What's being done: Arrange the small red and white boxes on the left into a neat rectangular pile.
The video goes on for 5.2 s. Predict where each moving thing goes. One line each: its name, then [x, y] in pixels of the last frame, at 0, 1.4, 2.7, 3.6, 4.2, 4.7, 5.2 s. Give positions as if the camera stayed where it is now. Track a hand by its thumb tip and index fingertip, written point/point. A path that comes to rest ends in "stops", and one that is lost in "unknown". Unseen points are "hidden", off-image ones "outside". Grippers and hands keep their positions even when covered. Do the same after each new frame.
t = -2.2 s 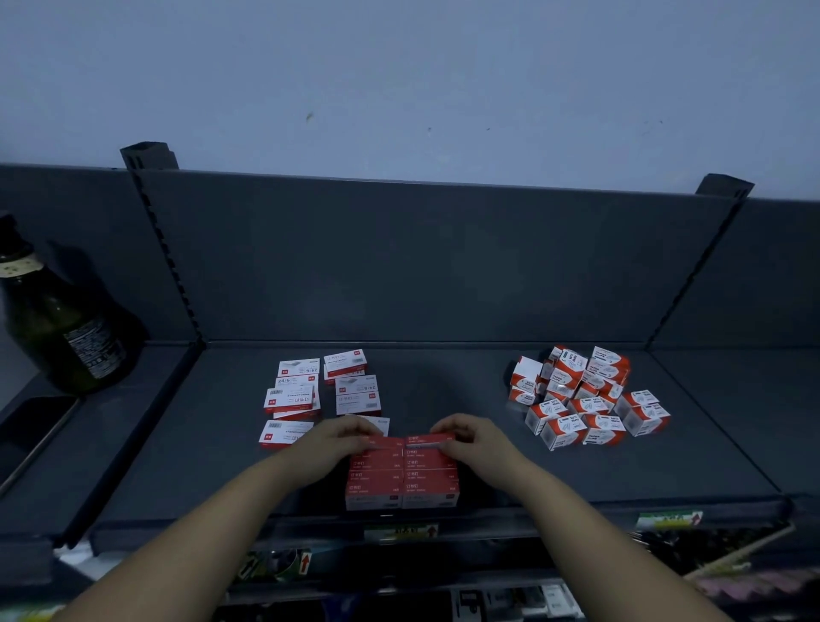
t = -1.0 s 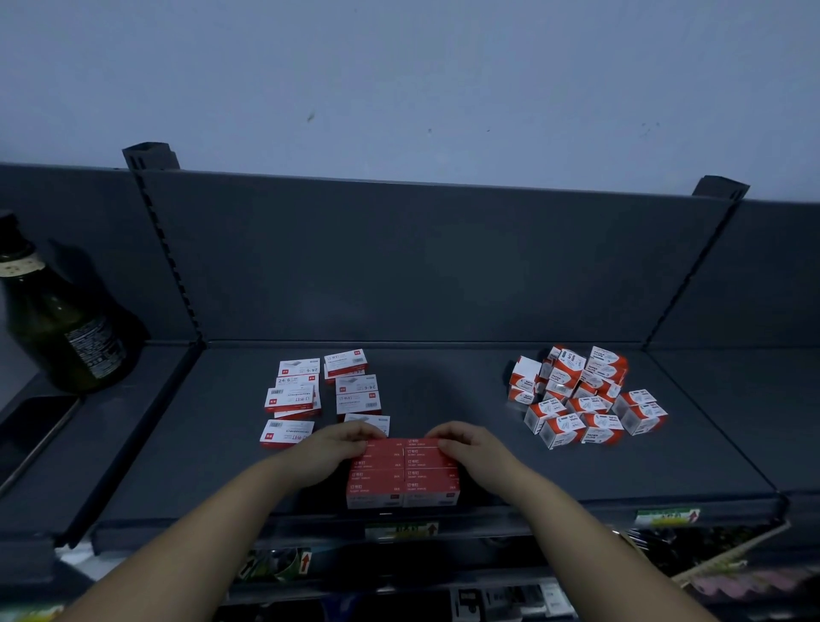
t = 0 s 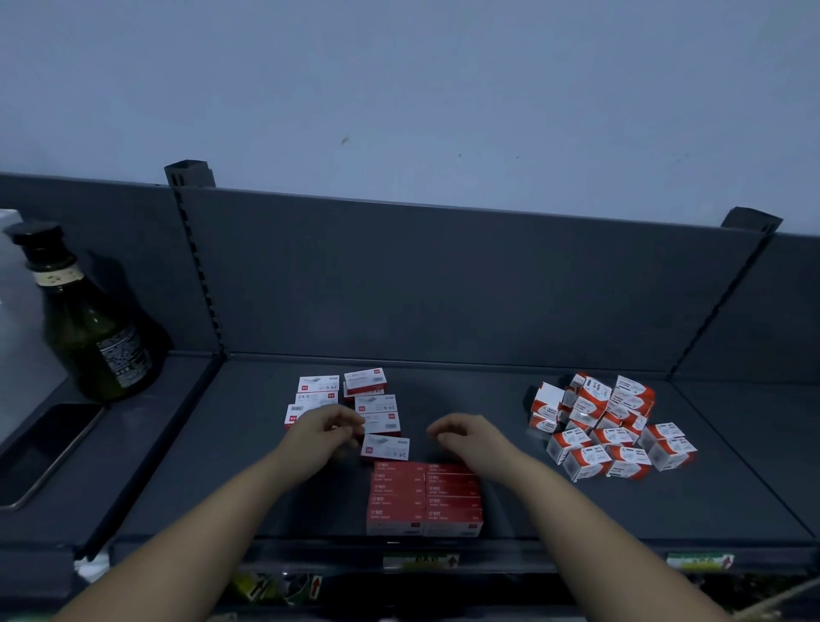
small red and white staple box: [375, 404] [385, 399] [390, 400] [411, 399] [388, 399] [382, 398] [397, 392]
small red and white staple box: [381, 422] [402, 418] [432, 405] [459, 403] [462, 411] [461, 411] [450, 413]
left hand: [344, 432]/[357, 427] [359, 412]/[401, 393] [377, 401]/[378, 386] [396, 402]/[393, 385] [375, 385]/[384, 385] [384, 378]/[391, 373] [393, 414]/[398, 384]
right hand: [442, 436]/[428, 434] [424, 426]/[412, 410] [444, 414]/[443, 400] [467, 407]/[467, 391] [469, 412]/[468, 399] [469, 412]/[467, 399] [457, 414]/[455, 402]

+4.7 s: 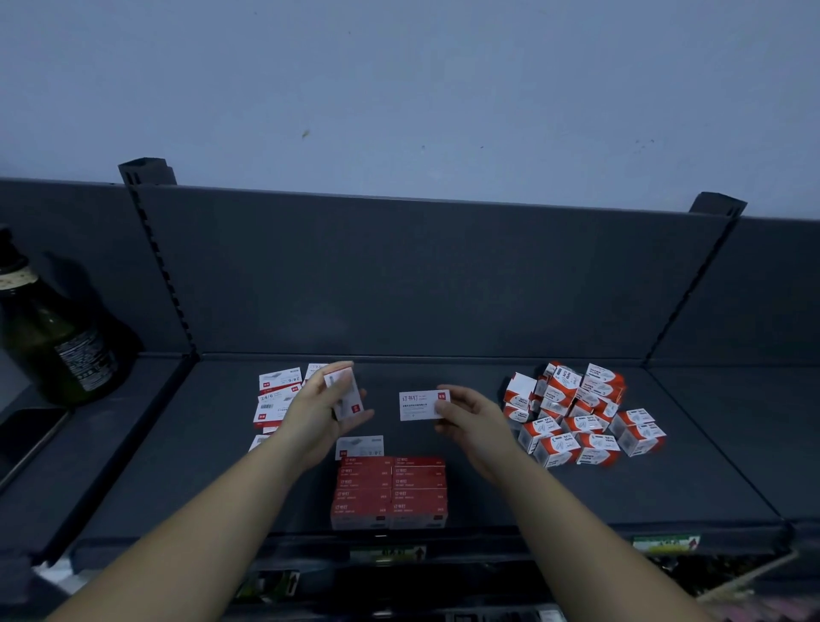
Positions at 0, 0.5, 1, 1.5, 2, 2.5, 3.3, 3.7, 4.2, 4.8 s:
small red and white staple box: [345, 394] [362, 387] [369, 400] [374, 394] [368, 389] [376, 396] [355, 392] [378, 386] [368, 411] [351, 402]
small red and white staple box: [424, 404] [413, 407] [407, 393] [413, 401] [435, 389] [427, 402] [435, 403] [431, 399] [429, 413] [433, 415]
left hand: [350, 373]/[357, 368] [361, 409]/[366, 379] [385, 410]/[397, 389] [382, 404]/[372, 369] [366, 403]/[356, 375] [363, 406]/[365, 383] [364, 397]/[362, 378] [371, 391]/[374, 383] [365, 411]/[364, 402] [346, 409]/[345, 400]
right hand: [437, 405]/[435, 392] [424, 408]/[423, 395] [415, 390]/[403, 380] [423, 395]/[412, 384] [445, 391]/[440, 382] [438, 401]/[435, 390] [446, 405]/[442, 393] [442, 404]/[439, 394] [438, 417]/[438, 405] [442, 420]/[442, 408]

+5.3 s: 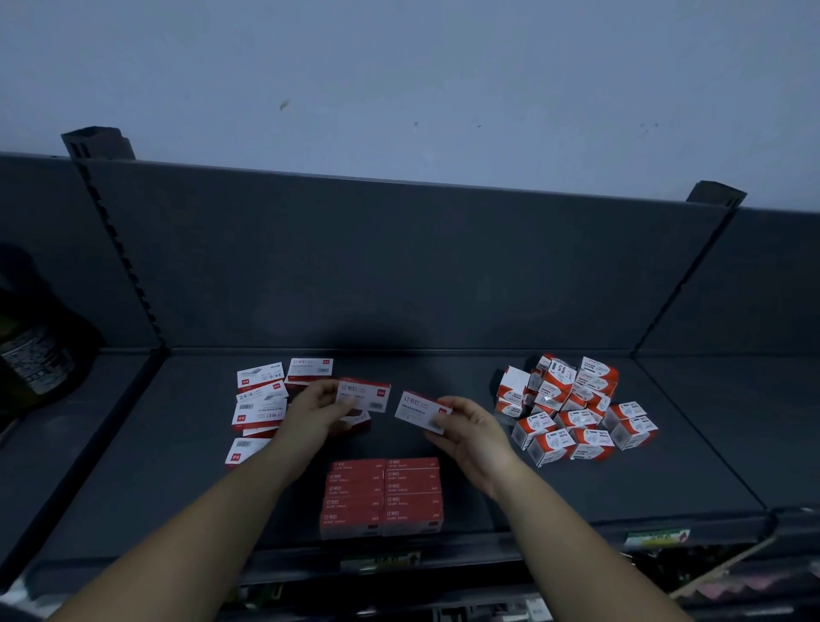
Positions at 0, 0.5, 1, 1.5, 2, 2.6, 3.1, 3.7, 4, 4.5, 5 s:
small red and white staple box: [363, 395] [359, 406] [361, 446] [364, 452] stops
small red and white staple box: [423, 412] [414, 409] [413, 447] [407, 452] [408, 452] [407, 453] [406, 453] [401, 454] [398, 453] [401, 454] [413, 455]
left hand: [351, 401]/[353, 391] [351, 409]/[351, 389] [350, 446]/[352, 438] [344, 448]/[360, 451] [348, 448]/[365, 452] [359, 463]/[363, 451] [364, 467]/[362, 454] [351, 452]/[361, 452] [356, 452]/[361, 455] [352, 452]/[360, 445] [252, 387]/[261, 367]
right hand: [431, 419]/[432, 405] [424, 412]/[424, 400] [424, 456]/[421, 443] [421, 454]/[407, 447] [426, 457]/[410, 453] [412, 453]/[401, 449] [372, 474]/[394, 452] [402, 452]/[397, 455] [404, 450]/[400, 458] [398, 437]/[395, 448] [348, 396]/[342, 392]

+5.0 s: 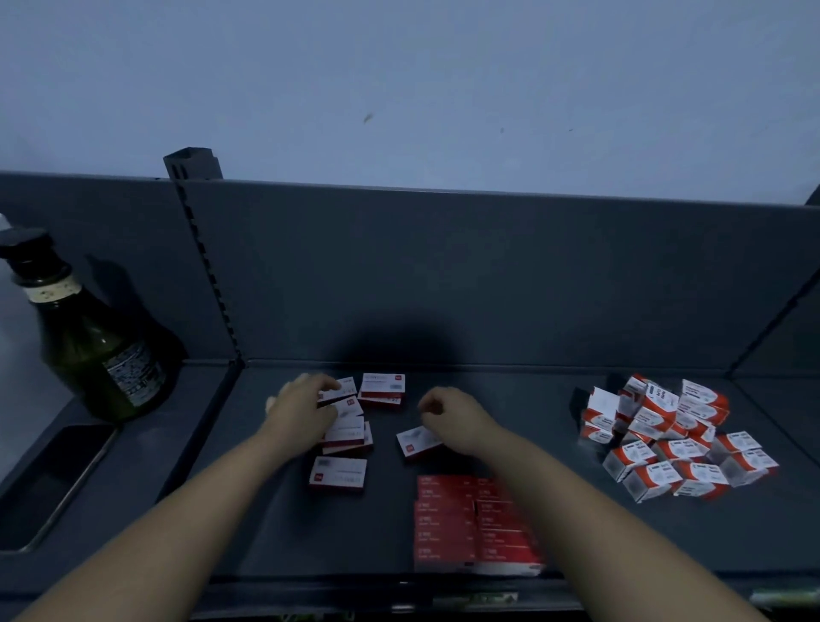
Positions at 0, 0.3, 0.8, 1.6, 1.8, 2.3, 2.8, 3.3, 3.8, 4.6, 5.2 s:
small red and white staple box: [337, 389] [337, 389] [334, 388] [394, 369] [411, 374] [423, 378] [429, 383] [422, 382] [436, 390] [446, 397] [445, 451]
small red and white staple box: [383, 383] [383, 383] [382, 384] [449, 377] [469, 382] [494, 387] [490, 398] [490, 397] [496, 396] [499, 400] [492, 454]
left hand: [331, 404]/[337, 383] [321, 392]/[311, 373] [334, 394]/[324, 389] [396, 362]/[396, 354] [414, 371]/[406, 361] [438, 363]/[441, 358] [425, 388]/[422, 369] [421, 373]/[422, 362] [438, 411]/[434, 374] [440, 404]/[444, 380] [448, 444]/[456, 436]
right hand: [426, 415]/[418, 410] [408, 391]/[412, 373] [385, 389]/[401, 384] [457, 384]/[465, 379] [479, 388]/[485, 382] [504, 393]/[517, 391] [500, 402]/[512, 400] [500, 401]/[512, 398] [509, 399]/[518, 393] [513, 402]/[519, 392] [504, 459]/[509, 447]

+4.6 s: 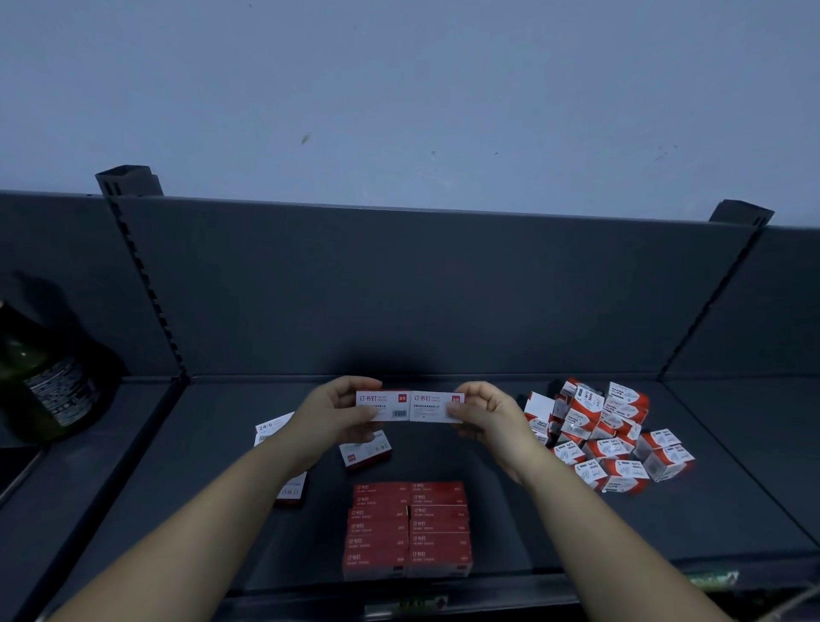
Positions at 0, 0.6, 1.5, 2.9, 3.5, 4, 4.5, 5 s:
small red and white staple box: [365, 450] [365, 450] [365, 450] [364, 446] [372, 445] [413, 405] [440, 397] [454, 395]
small red and white staple box: [383, 405] [385, 459] [388, 477] stops
small red and white staple box: [437, 407] [434, 461] [434, 475] stops
small red and white staple box: [321, 407] [321, 407] [321, 407] [325, 406] [336, 408] [362, 395] [383, 386] [397, 395]
left hand: [376, 412]/[381, 389] [386, 452]/[395, 444] [380, 471]/[397, 470] [311, 401]/[318, 382] [328, 412]/[348, 386] [359, 392]/[356, 379] [373, 388]/[376, 373] [387, 398]/[387, 382]
right hand: [447, 407]/[452, 398] [443, 465]/[447, 452] [444, 477]/[430, 477] [363, 443]/[363, 428] [369, 455]/[374, 433] [413, 414]/[412, 389] [451, 397]/[452, 390] [462, 395]/[457, 391]

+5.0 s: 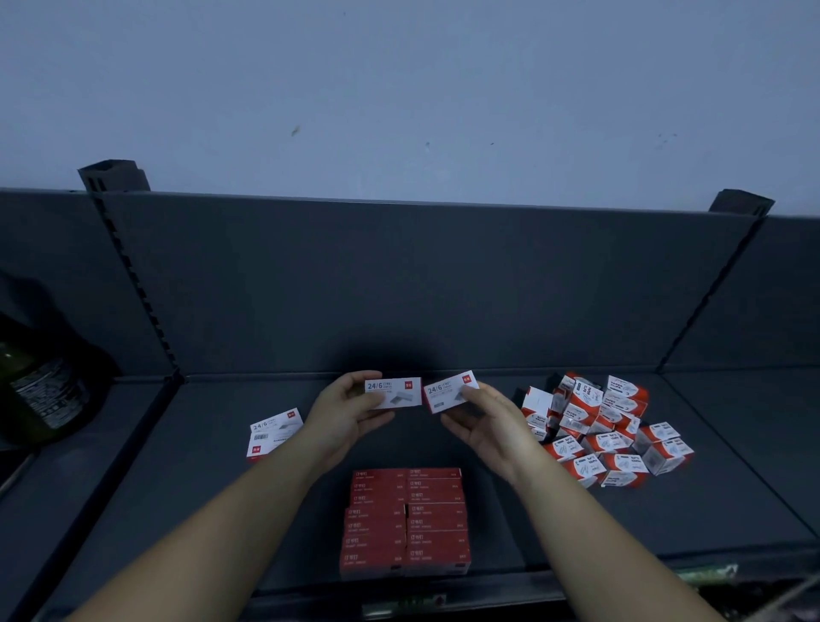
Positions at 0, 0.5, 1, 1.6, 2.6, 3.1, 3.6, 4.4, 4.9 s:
small red and white staple box: [451, 391] [453, 387] [444, 389] [452, 404] [440, 395] [443, 398] [447, 407] [435, 402] [437, 407]
small red and white staple box: [393, 392] [394, 386] [364, 387] [374, 395] [372, 393] [371, 395] [380, 397] [382, 395] [386, 400]
left hand: [383, 395]/[383, 378] [382, 395]/[380, 374] [355, 370]/[374, 370] [365, 385]/[373, 371] [364, 389]/[371, 367] [382, 398]/[378, 371] [374, 406]/[372, 389] [381, 400]/[380, 379] [381, 398]/[380, 388]
right hand: [459, 391]/[454, 387] [460, 386]/[455, 384] [452, 390]/[448, 384] [429, 385]/[450, 381] [440, 406]/[435, 383] [441, 402]/[438, 377] [442, 405]/[435, 390] [430, 400]/[431, 389] [431, 406]/[435, 392]

